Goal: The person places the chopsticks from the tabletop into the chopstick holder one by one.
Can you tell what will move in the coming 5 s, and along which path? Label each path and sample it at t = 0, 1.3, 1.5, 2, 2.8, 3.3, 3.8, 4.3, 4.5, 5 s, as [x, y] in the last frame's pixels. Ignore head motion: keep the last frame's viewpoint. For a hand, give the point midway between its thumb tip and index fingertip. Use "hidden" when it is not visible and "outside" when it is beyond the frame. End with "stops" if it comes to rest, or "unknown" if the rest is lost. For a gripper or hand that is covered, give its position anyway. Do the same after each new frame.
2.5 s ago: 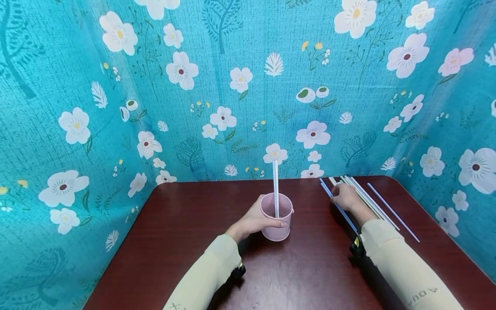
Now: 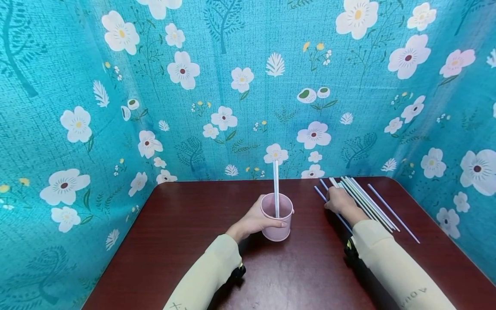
blue chopstick: [333, 210] [332, 214] [332, 213] [332, 215] [330, 216] [327, 211] [321, 202] [317, 194] [313, 187] [309, 181]
right hand: [333, 206] [331, 207] [331, 208] [332, 209] [332, 209] [330, 204] [322, 192] [318, 184] [316, 178] [312, 172]

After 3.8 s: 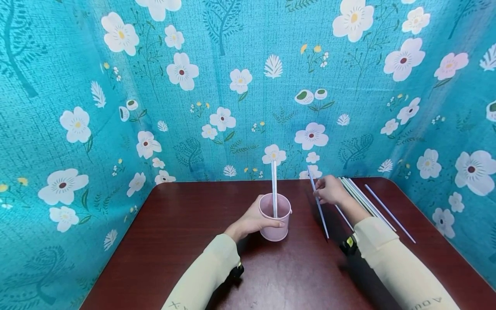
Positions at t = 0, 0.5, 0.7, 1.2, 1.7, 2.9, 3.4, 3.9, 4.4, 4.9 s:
blue chopstick: [319, 202] [314, 194] [311, 187] [306, 181] [303, 171] [293, 163] [289, 171] [287, 180] [284, 183] [284, 184]
right hand: [319, 192] [316, 184] [313, 179] [309, 173] [307, 165] [297, 157] [293, 165] [292, 173] [289, 180] [287, 180]

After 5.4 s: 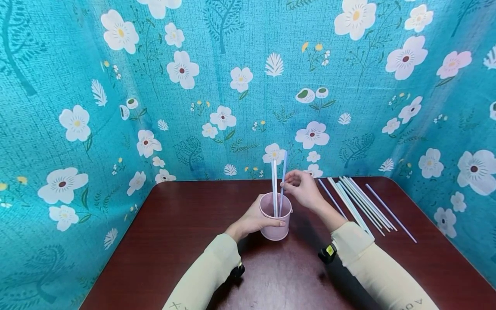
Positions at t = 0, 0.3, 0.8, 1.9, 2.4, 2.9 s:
blue chopstick: [283, 185] [282, 185] [280, 187] [277, 189] stops
right hand: [287, 182] [286, 184] [284, 187] [282, 192] [287, 187] [304, 177]

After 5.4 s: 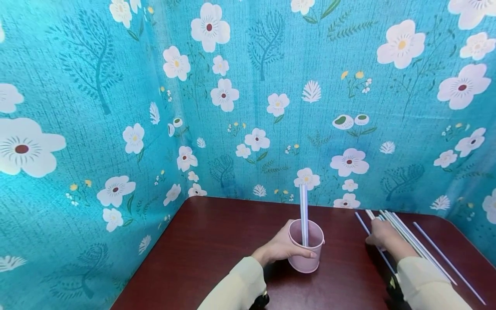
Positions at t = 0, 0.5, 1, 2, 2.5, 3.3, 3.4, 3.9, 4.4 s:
blue chopstick: [374, 242] [375, 243] [376, 245] [376, 244] [378, 245] [379, 245] [379, 245] [378, 243] [363, 228]

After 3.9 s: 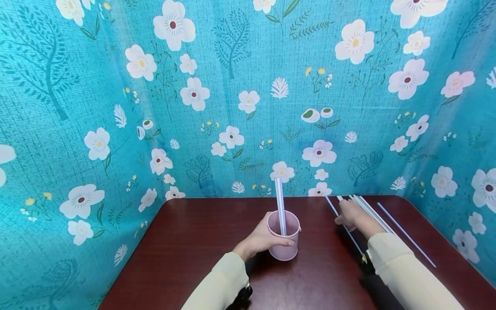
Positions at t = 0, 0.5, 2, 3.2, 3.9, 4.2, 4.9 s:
blue chopstick: [344, 225] [331, 213] [302, 178] [293, 191] [290, 193] [290, 193] [288, 199]
right hand: [344, 220] [333, 209] [307, 176] [298, 188] [296, 191] [295, 192] [293, 198]

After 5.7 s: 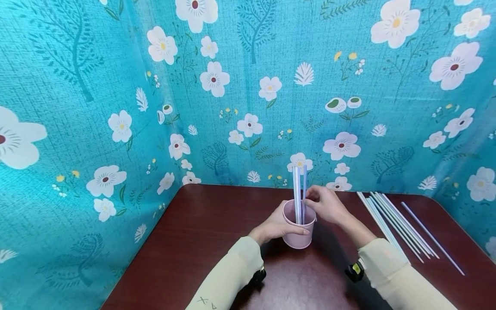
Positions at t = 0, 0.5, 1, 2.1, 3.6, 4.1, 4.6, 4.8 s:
right hand: [310, 200] [309, 202] [310, 200] [361, 202] unknown

